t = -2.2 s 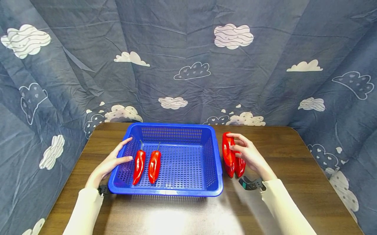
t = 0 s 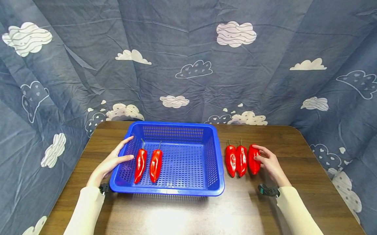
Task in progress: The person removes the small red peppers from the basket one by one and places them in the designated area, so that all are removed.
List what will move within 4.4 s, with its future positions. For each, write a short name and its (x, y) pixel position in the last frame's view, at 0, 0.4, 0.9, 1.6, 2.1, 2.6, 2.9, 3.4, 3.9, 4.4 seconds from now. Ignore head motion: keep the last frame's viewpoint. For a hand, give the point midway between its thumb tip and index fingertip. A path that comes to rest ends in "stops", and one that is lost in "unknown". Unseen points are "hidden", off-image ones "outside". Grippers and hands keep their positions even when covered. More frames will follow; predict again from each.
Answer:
right hand: (257, 149) (257, 151) (256, 152) (263, 144) (253, 138) (239, 137) (230, 136) (213, 135) (199, 137) (187, 141)

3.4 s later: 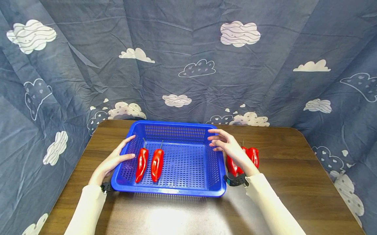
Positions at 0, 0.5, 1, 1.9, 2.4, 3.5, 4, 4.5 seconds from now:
red pepper: (157, 165) (157, 165) (157, 165) (157, 165) (157, 165) (161, 167) (165, 167) (165, 161)
right hand: (215, 136) (201, 137) (189, 141) (173, 149) (166, 155) (163, 161) (165, 162) (166, 155)

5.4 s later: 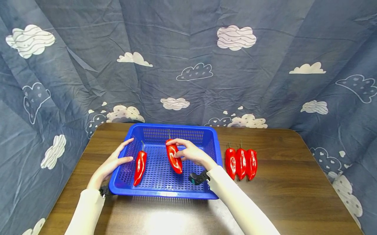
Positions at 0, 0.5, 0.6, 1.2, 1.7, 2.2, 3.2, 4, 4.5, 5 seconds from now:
red pepper: (174, 157) (185, 154) (188, 152) (202, 150) (212, 150) (222, 150) (238, 152) (253, 155) (259, 158) (264, 161)
right hand: (177, 150) (188, 146) (191, 145) (204, 142) (215, 141) (225, 141) (241, 142) (256, 146) (262, 148) (267, 151)

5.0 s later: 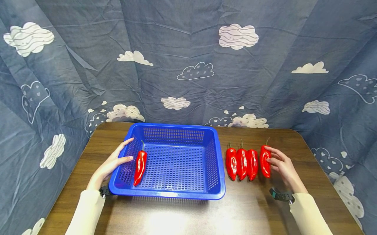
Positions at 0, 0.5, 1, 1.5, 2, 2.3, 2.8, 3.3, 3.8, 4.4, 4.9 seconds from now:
right hand: (269, 151) (270, 155) (268, 157) (267, 157) (271, 153) (268, 147) (255, 140) (239, 136) (218, 137) (195, 138) (183, 142)

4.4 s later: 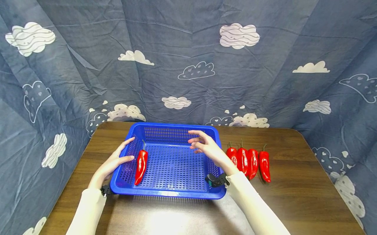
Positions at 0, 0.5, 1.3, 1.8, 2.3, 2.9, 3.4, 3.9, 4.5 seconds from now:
red pepper: (141, 167) (141, 167) (141, 167) (141, 167) (141, 167) (141, 167) (140, 167) (146, 164) (155, 157)
right hand: (196, 138) (184, 142) (169, 149) (161, 154) (156, 157) (150, 160) (146, 162) (151, 158) (160, 150)

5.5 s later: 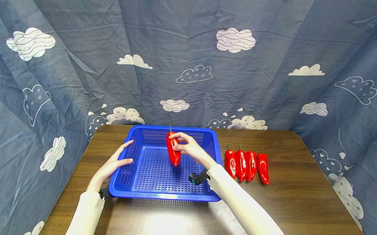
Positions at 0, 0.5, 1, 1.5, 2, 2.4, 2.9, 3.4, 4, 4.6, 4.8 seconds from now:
red pepper: (173, 149) (184, 148) (196, 147) (211, 146) (221, 147) (230, 148) (239, 151) (246, 153) (256, 156) (266, 160) (270, 161)
right hand: (177, 143) (189, 141) (201, 140) (215, 139) (226, 139) (234, 141) (242, 143) (250, 144) (260, 147) (269, 151) (273, 153)

